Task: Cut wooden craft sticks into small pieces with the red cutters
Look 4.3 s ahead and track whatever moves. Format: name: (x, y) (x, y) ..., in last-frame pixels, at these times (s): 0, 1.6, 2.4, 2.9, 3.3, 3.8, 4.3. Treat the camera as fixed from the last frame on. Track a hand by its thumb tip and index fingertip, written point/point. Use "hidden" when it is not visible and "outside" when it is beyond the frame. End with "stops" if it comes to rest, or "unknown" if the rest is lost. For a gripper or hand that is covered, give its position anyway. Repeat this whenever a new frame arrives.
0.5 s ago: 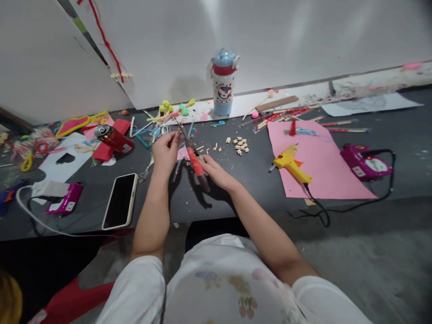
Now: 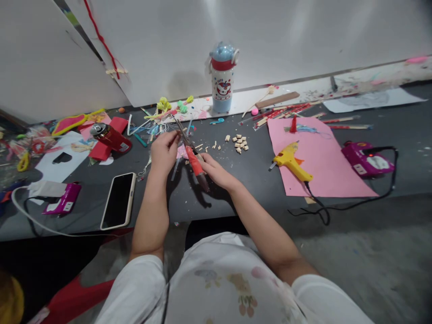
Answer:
left hand: (179, 136)/(183, 133) (179, 140)/(183, 140) (178, 141)/(182, 142) (199, 149)/(197, 150) (205, 162)/(203, 155) (202, 163)/(202, 153) (179, 138)/(177, 136)

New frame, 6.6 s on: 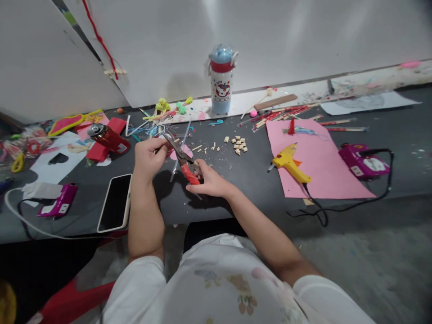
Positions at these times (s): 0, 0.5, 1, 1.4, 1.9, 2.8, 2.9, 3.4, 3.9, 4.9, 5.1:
red-handled cutters: (184, 161) (185, 160) (188, 157) (186, 157) (185, 158) (184, 159) (184, 158) (184, 158) (184, 158) (194, 150) (196, 149)
left hand: (169, 144)/(173, 148) (171, 143)/(175, 144) (175, 143)/(177, 141) (174, 143)/(177, 144) (174, 141)/(175, 142) (174, 142)/(176, 142) (174, 142)/(175, 141) (174, 142)/(176, 140) (174, 142)/(176, 140) (160, 129)/(167, 130) (184, 144)/(194, 153)
right hand: (186, 189)/(190, 167) (187, 185)/(194, 171) (187, 183)/(193, 168) (187, 185)/(192, 169) (193, 173)/(191, 164) (191, 176)/(191, 164) (192, 173)/(191, 164) (191, 172)/(191, 165) (192, 170)/(190, 164) unknown

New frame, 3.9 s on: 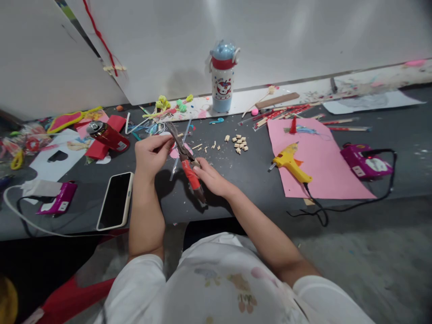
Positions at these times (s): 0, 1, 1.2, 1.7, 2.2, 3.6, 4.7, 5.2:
red-handled cutters: (184, 157) (194, 149) (196, 148) (194, 151) (194, 150) (187, 156) stops
left hand: (174, 140)/(176, 138) (160, 127)/(166, 128) (184, 143)/(194, 151) (203, 171)/(207, 158) (205, 170)/(208, 155) (176, 141)/(178, 137) (171, 144)/(178, 145) (172, 143)/(179, 139)

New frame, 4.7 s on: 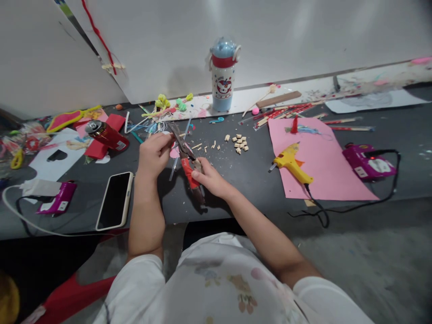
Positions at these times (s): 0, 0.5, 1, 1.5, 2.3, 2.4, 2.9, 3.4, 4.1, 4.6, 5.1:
red-handled cutters: (185, 155) (186, 155) (191, 151) (193, 151) (191, 150) (193, 149) (188, 150) (186, 154) stops
left hand: (170, 144)/(177, 145) (171, 143)/(178, 139) (189, 151)/(185, 155) (197, 167)/(203, 153) (199, 170)/(201, 153) (200, 168)/(201, 153) (173, 138)/(172, 131) (174, 141)/(178, 139) (172, 142)/(178, 143) (172, 141)/(178, 140) (172, 141)/(177, 138)
right hand: (188, 173)/(192, 164) (185, 179)/(191, 168) (188, 171)/(195, 163) (185, 178)/(195, 148) (187, 176)/(195, 149) (187, 174)/(195, 150) (196, 164)/(195, 161) (189, 172)/(194, 164) (192, 169)/(192, 164) (184, 179)/(192, 167) (185, 178)/(192, 168)

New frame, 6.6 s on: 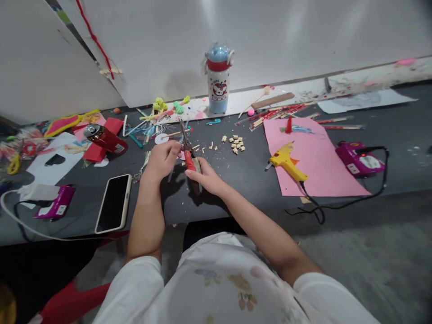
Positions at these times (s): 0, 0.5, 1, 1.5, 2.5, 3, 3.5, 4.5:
left hand: (179, 144)/(181, 155) (195, 166)/(196, 151) (198, 177)/(200, 155) (199, 178)/(204, 158) (171, 143)/(168, 135) (170, 141)/(174, 138) stops
right hand: (184, 172)/(191, 164) (183, 177)/(189, 160) (184, 183)/(187, 164) (187, 183)/(193, 151) (184, 181)/(194, 163) (193, 169)/(190, 167) (189, 173)/(192, 169) (190, 168)/(190, 167)

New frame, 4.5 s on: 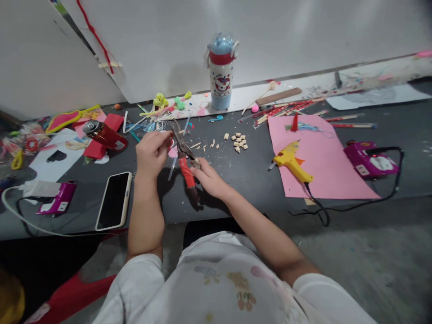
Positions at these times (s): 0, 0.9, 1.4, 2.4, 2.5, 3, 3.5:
red-handled cutters: (183, 153) (186, 151) (191, 148) (194, 146) (196, 146) (186, 152) (182, 154)
left hand: (168, 140)/(175, 135) (172, 138)/(170, 133) (200, 164)/(205, 151) (196, 163)/(202, 146) (182, 145)/(194, 140) (173, 138)/(172, 130) (171, 139)/(175, 136)
right hand: (190, 167)/(190, 166) (184, 174)/(192, 170) (183, 178)/(192, 154) (185, 175)/(193, 155) (186, 173)/(196, 155) (194, 167)/(193, 162) (189, 170)/(192, 166)

